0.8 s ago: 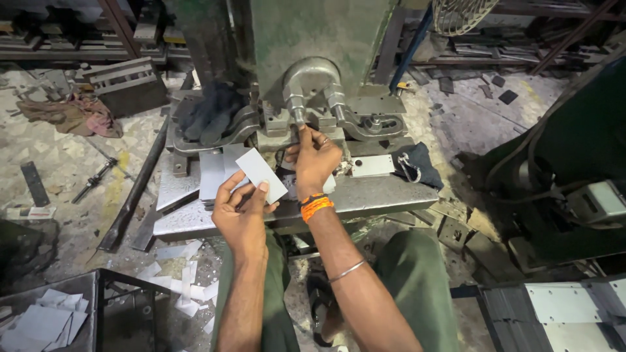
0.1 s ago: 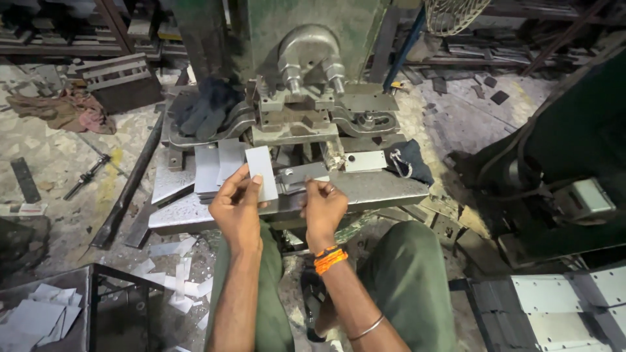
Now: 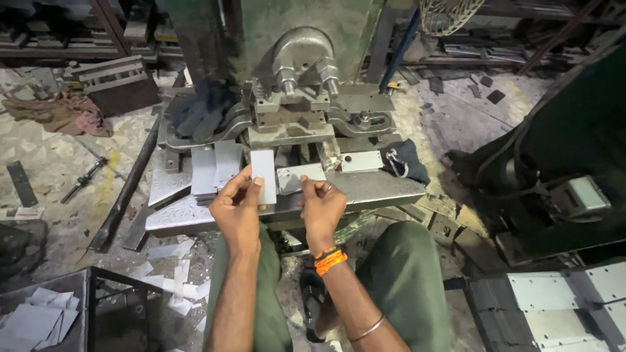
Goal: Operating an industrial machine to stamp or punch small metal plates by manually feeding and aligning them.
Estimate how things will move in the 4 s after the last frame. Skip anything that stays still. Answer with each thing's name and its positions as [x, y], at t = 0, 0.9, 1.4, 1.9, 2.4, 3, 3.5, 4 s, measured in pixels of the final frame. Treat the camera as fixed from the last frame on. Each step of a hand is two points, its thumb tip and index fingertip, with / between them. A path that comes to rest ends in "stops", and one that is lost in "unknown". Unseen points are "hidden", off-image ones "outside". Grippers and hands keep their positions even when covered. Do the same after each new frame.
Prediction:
flat grey metal plate: [263, 176] hidden hidden hidden hidden [304, 182] hidden hidden
flat grey metal plate: [300, 177] [285, 182] [285, 182] [285, 182] [285, 182] hidden hidden hidden
small stack of punched metal plates: [289, 191] [289, 191] [289, 191] [289, 191] [289, 191] [289, 191] [291, 188] [307, 195]
left hand: [259, 180]/[253, 168] [259, 181]/[255, 171] [259, 181]/[253, 171] [257, 180]/[253, 171] [258, 179]/[253, 171] [275, 188]/[273, 177] [277, 205]/[279, 186] [289, 196]/[288, 179]
right hand: [305, 176]/[304, 191] [290, 120]/[287, 123] [296, 120]/[291, 131] [295, 120]/[289, 130] [298, 122]/[292, 128] [309, 183]/[311, 197] [291, 208]/[289, 170] [326, 212]/[302, 185]

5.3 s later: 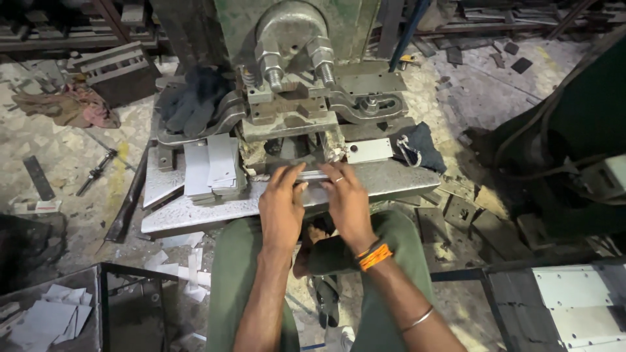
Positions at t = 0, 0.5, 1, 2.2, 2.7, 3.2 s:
small stack of punched metal plates: [312, 177] [376, 206] [379, 143] [370, 142] [372, 151] [375, 167]
pile of pale punched metal plates: [369, 151] [369, 151] [369, 151] [369, 151] [369, 160] [370, 176]
left hand: [300, 186]/[301, 163] [346, 219]/[367, 195] [342, 192]/[316, 156] [336, 195]/[326, 168] [342, 201]/[339, 196] [362, 209]/[365, 203]
right hand: [327, 183]/[323, 163] [369, 214]/[357, 177] [377, 169]/[369, 136] [371, 163]/[366, 132] [373, 170]/[375, 145] [378, 184]/[373, 157]

